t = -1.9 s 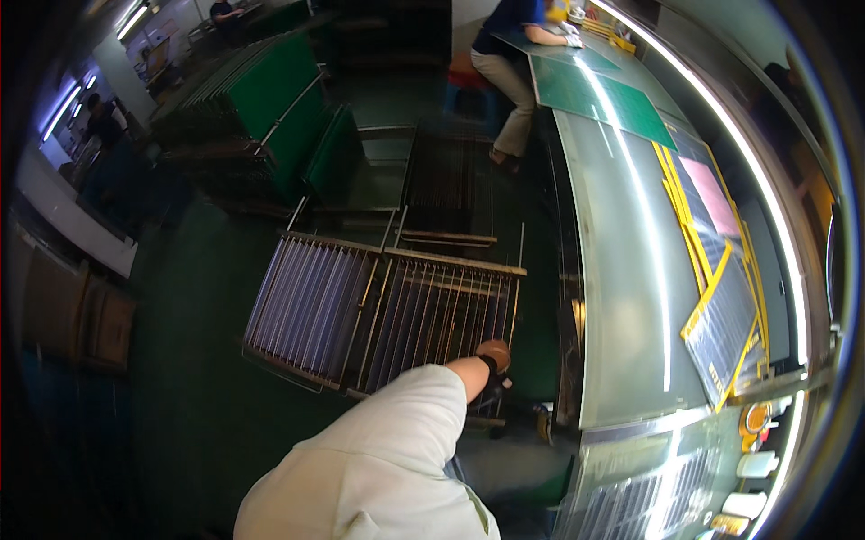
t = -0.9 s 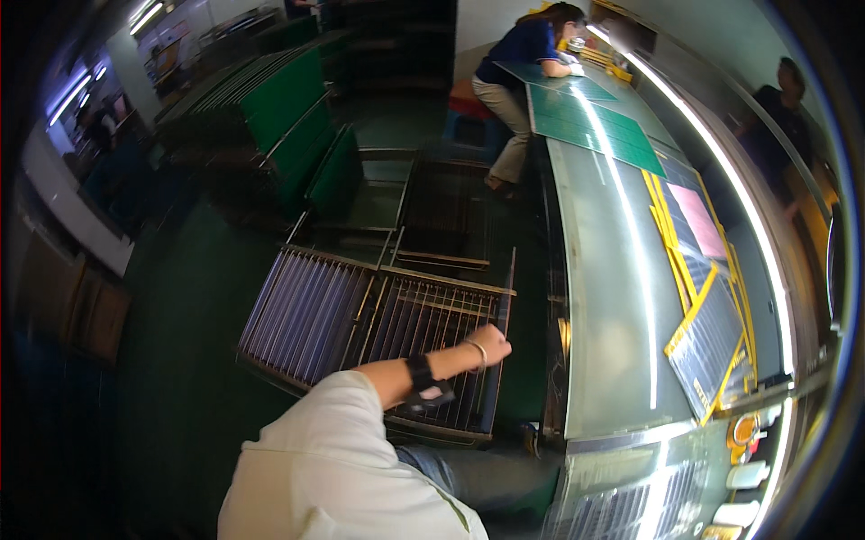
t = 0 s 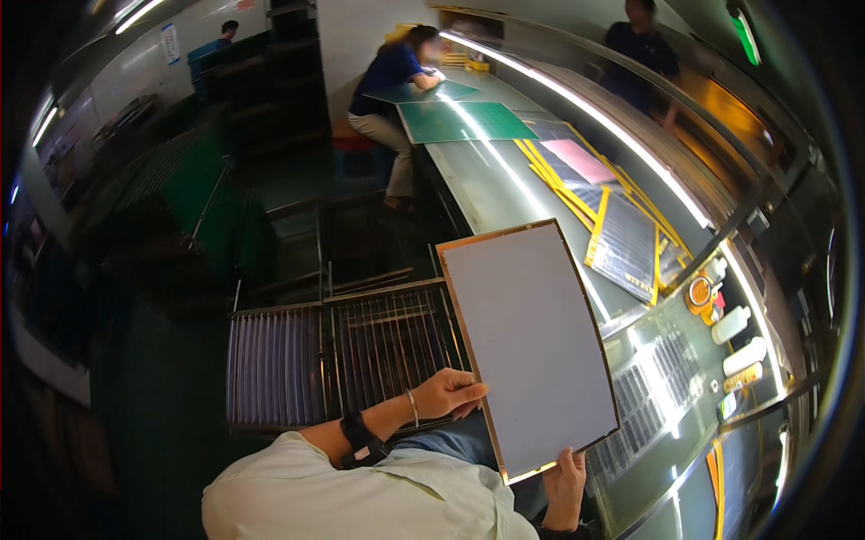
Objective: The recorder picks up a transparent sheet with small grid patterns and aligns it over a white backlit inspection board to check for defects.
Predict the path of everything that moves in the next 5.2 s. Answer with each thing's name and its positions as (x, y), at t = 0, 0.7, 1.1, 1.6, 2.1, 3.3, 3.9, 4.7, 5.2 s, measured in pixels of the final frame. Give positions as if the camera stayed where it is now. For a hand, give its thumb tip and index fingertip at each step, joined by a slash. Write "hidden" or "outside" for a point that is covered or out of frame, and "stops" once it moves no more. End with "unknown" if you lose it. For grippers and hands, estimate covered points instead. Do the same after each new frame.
white board with copper border: (530, 347) (525, 331) (531, 309) (544, 330) (550, 335) stops
stack of transparent patterned sheets: (649, 398) (649, 398) (638, 397) (639, 443) (635, 452) (634, 445) (656, 437) (648, 508) (646, 539)
left hand: (486, 388)/(480, 404) (473, 331)/(479, 343) (484, 303)/(491, 316) (498, 336)/(501, 350) (501, 343)/(497, 361) (563, 486)/(595, 468) (635, 448)/(637, 440) outside outside
right hand: (569, 446)/(570, 426) (548, 415)/(562, 406) (579, 458)/(592, 439) (595, 529)/(599, 513) outside/(595, 525) (588, 534)/(592, 523) (630, 536)/(637, 524) outside outside

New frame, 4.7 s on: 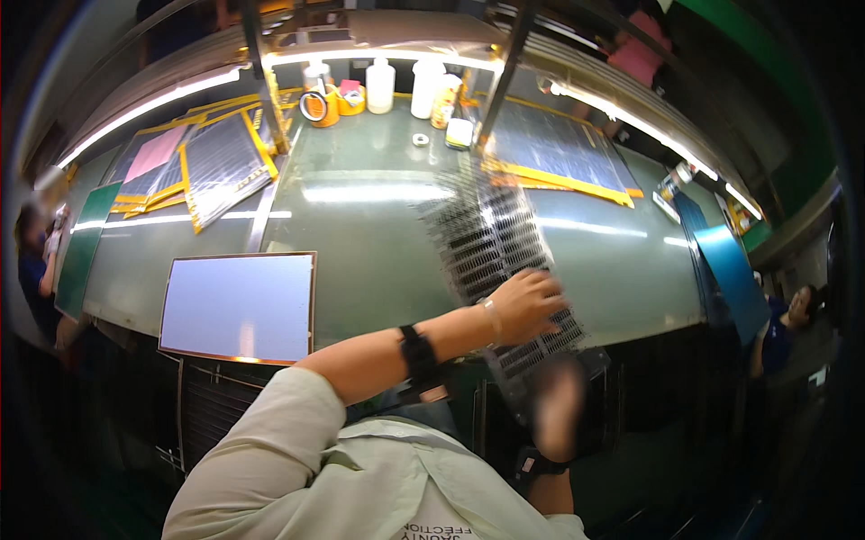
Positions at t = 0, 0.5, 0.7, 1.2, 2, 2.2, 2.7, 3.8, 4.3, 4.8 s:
transparent sheet with bold grid pattern: hidden hidden (548, 293) (551, 290) (648, 267) (699, 248) (597, 268) (221, 332) (225, 332) (217, 320)
stack of transparent patterned sheets: (507, 283) (545, 298) (544, 295) (547, 292) (548, 282) (558, 279) hidden (560, 272) stops
left hand: (555, 333)/(570, 306) (512, 352)/(521, 366) (508, 345)/(523, 357) (516, 322)/(529, 336) (509, 341)/(511, 340) (523, 340)/(525, 346) (478, 302)/(525, 315) (209, 354)/(205, 346) (199, 356)/(206, 356) (178, 338)/(182, 339)
right hand: (571, 369)/(573, 358) (551, 392)/(540, 394) (528, 417)/(542, 404) (553, 357)/(541, 356) (732, 283)/(723, 277) (784, 268)/(778, 254) (775, 280)/(765, 254) (376, 263)/(378, 272) (380, 357)/(384, 362) (344, 353)/(336, 352)

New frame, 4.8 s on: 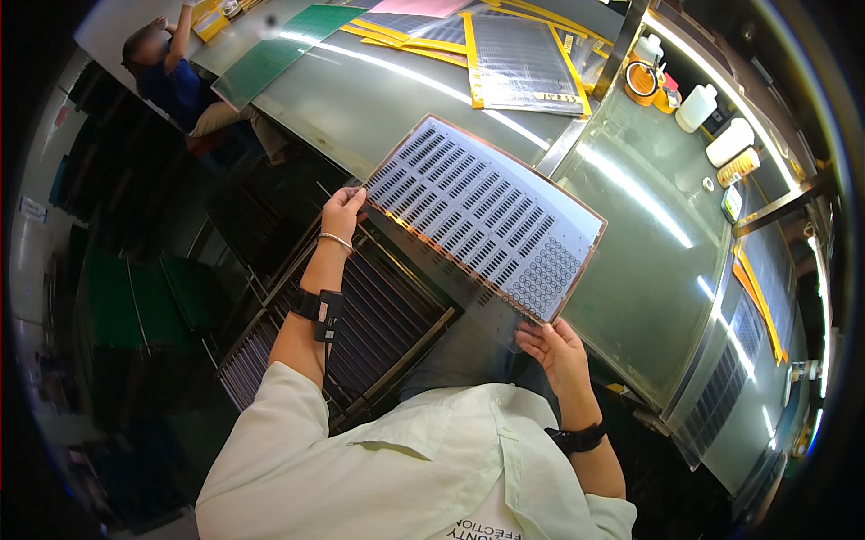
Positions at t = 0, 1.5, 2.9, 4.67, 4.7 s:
transparent sheet with bold grid pattern: (480, 223) (349, 93) (443, 139) stops
transparent sheet with fine grid pattern: hidden (721, 382) (722, 373) (729, 414) (728, 416)
left hand: (365, 190)/(368, 192) (281, 146)/(293, 142) (685, 395)/(681, 402) (699, 381)/(693, 384) (695, 378)/(691, 376)
right hand: (551, 323)/(539, 313) (659, 427)/(676, 421) (694, 415)/(686, 414) (742, 460)/(739, 458) (725, 470)/(722, 468)

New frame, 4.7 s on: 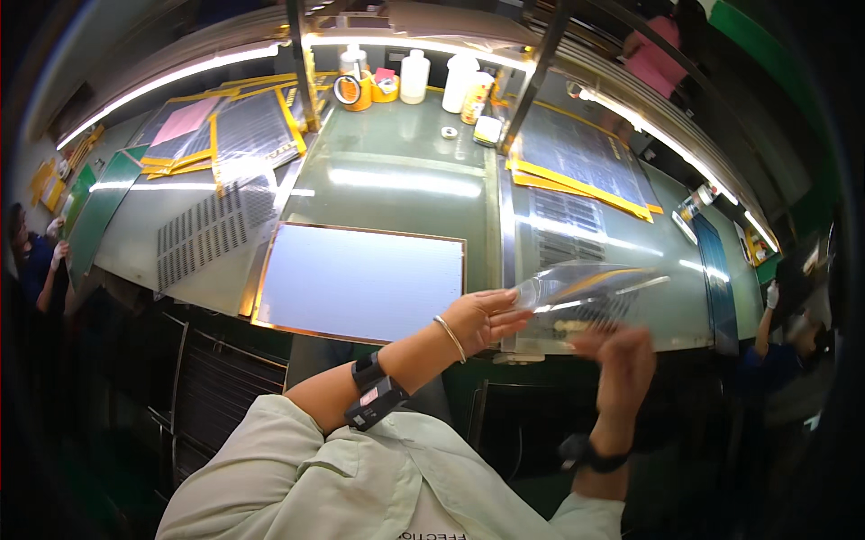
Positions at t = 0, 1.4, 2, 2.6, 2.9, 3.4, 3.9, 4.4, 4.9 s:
transparent sheet with fine grid pattern: (584, 294) (377, 301) (395, 228) (380, 300) (351, 283) (360, 282) stops
left hand: (515, 289)/(523, 290) (297, 301)/(300, 293) (381, 332)/(395, 324) (335, 312)/(349, 310) (273, 312)/(273, 309) (268, 323)/(267, 321) (266, 321)/(267, 321) (277, 318)/(269, 319) (283, 317)/(271, 318)
right hand: (612, 342)/(610, 342) (490, 337)/(492, 328) (551, 283)/(546, 288) (479, 392)/(479, 393) (478, 337)/(481, 332) (479, 341)/(485, 344) (481, 341)/(486, 344) (486, 337)/(492, 342) (490, 338)/(496, 344)

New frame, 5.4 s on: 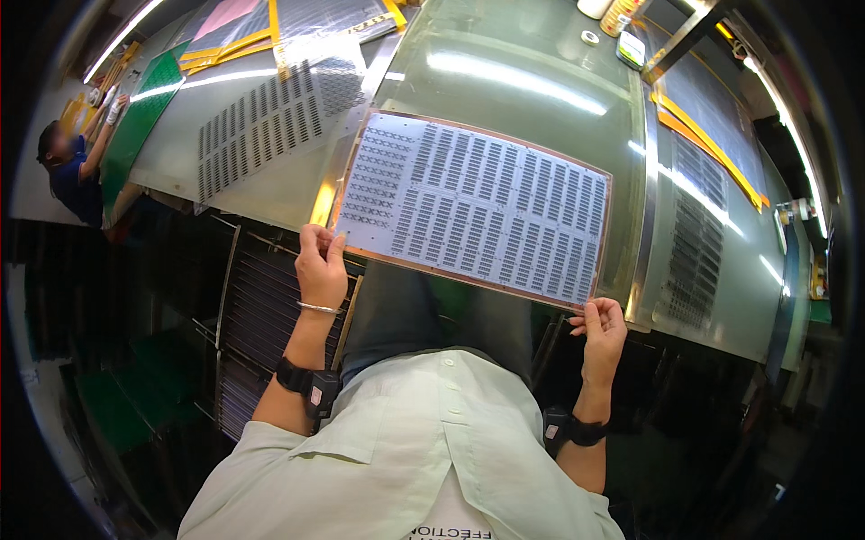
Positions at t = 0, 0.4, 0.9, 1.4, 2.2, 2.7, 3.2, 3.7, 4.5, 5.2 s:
white board with copper border: (473, 207) (473, 207) (473, 207) (473, 207) (484, 215) (481, 223) (481, 227) stops
transparent sheet with fine grid pattern: (472, 207) (473, 206) (474, 210) (484, 217) (484, 215) (482, 223) (482, 226) (485, 230) (455, 224) (466, 222)
left hand: (345, 235)/(332, 238) (341, 234)/(328, 237) (342, 236)/(329, 239) (347, 242)/(337, 244) (371, 245)/(354, 236) (359, 260)/(344, 250) (349, 262)/(339, 253) (343, 274)/(333, 263) (354, 210)/(340, 201) (415, 170)/(387, 139)
right hand: (594, 302)/(594, 303) (592, 301)/(593, 303) (593, 308)/(598, 307) (595, 315)/(603, 309) (607, 310)/(614, 301) (599, 324)/(613, 294) (609, 233)/(619, 204) (615, 238)/(621, 206) (511, 194)/(500, 165) (434, 152)/(437, 137)

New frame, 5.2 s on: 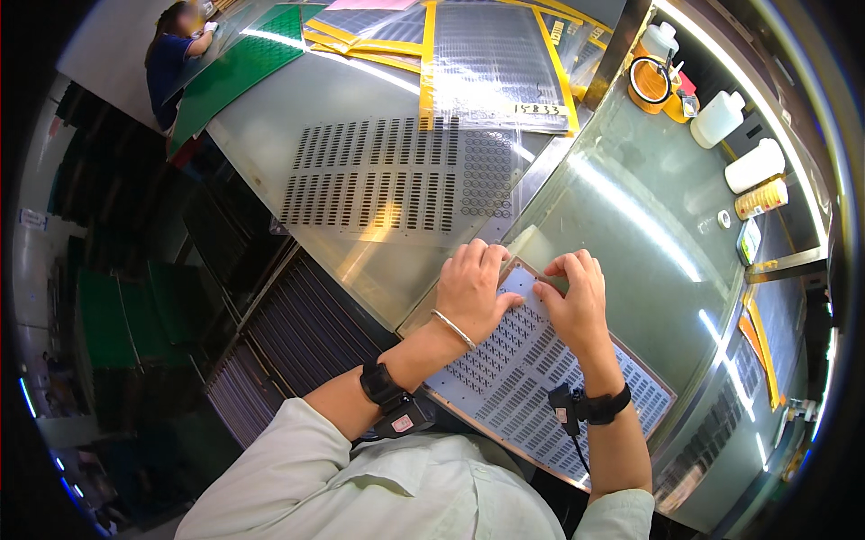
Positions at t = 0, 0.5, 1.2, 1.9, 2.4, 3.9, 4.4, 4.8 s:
transparent sheet with fine grid pattern: (545, 374) (544, 373) (542, 379) (545, 385) (555, 374) (571, 389) (557, 377) (556, 377)
left hand: (520, 295)/(508, 254) (508, 291)/(503, 267) (511, 288)/(515, 251) (510, 292)/(524, 256) (498, 275)/(511, 246) (489, 262)/(501, 233) (487, 260)/(500, 231) (493, 267)/(502, 233)
right hand: (546, 287)/(557, 275) (557, 283)/(564, 274) (549, 295)/(535, 263) (548, 310)/(541, 274) (647, 414)/(670, 394) (610, 492)/(606, 496) (596, 475)/(592, 481) (593, 475)/(592, 478)

